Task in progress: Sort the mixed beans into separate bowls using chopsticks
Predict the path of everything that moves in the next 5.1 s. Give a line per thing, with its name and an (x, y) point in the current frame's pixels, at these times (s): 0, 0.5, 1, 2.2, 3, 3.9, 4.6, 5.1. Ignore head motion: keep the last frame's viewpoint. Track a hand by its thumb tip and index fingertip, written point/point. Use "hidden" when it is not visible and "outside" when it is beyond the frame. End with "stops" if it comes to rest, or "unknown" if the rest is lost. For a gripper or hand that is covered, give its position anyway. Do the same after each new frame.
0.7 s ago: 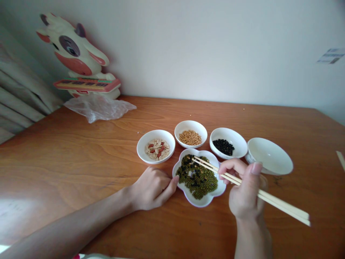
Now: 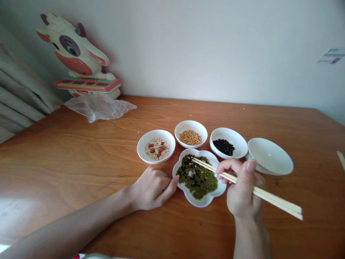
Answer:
pair of wooden chopsticks: (247, 186) (242, 183) (243, 185) (240, 184) (237, 184) (237, 184) (238, 184) (254, 194)
right hand: (253, 163)/(217, 177) (246, 162)/(214, 177) (246, 161)/(216, 178) (244, 161)/(212, 175) (237, 161)/(211, 176) (235, 161)/(210, 176) (240, 161)/(211, 178) (270, 172)/(220, 178)

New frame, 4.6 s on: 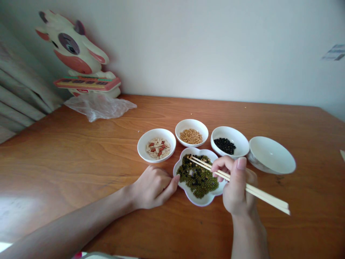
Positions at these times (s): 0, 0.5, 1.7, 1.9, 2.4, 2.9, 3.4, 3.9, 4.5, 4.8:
pair of wooden chopsticks: (239, 183) (256, 193) (237, 181) (237, 180) (237, 182) (237, 182) (239, 183) (237, 181) stops
right hand: (241, 160)/(212, 177) (273, 171)/(221, 177) (242, 159)/(212, 175) (240, 158)/(211, 175) (240, 159)/(211, 176) (239, 160)/(210, 176) (243, 160)/(211, 176) (239, 158)/(211, 176) stops

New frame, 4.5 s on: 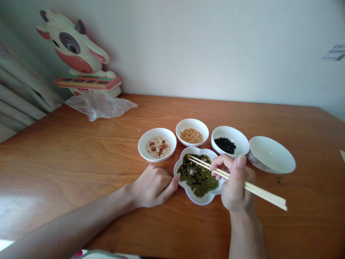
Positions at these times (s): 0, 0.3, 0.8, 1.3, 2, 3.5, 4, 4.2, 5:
pair of wooden chopsticks: (237, 181) (237, 181) (242, 183) (239, 182) (251, 189) (235, 179) stops
right hand: (241, 158)/(211, 175) (240, 158)/(211, 175) (245, 160)/(213, 176) (241, 159)/(211, 177) (267, 168)/(219, 176) (238, 157)/(208, 172) (231, 157)/(207, 173) stops

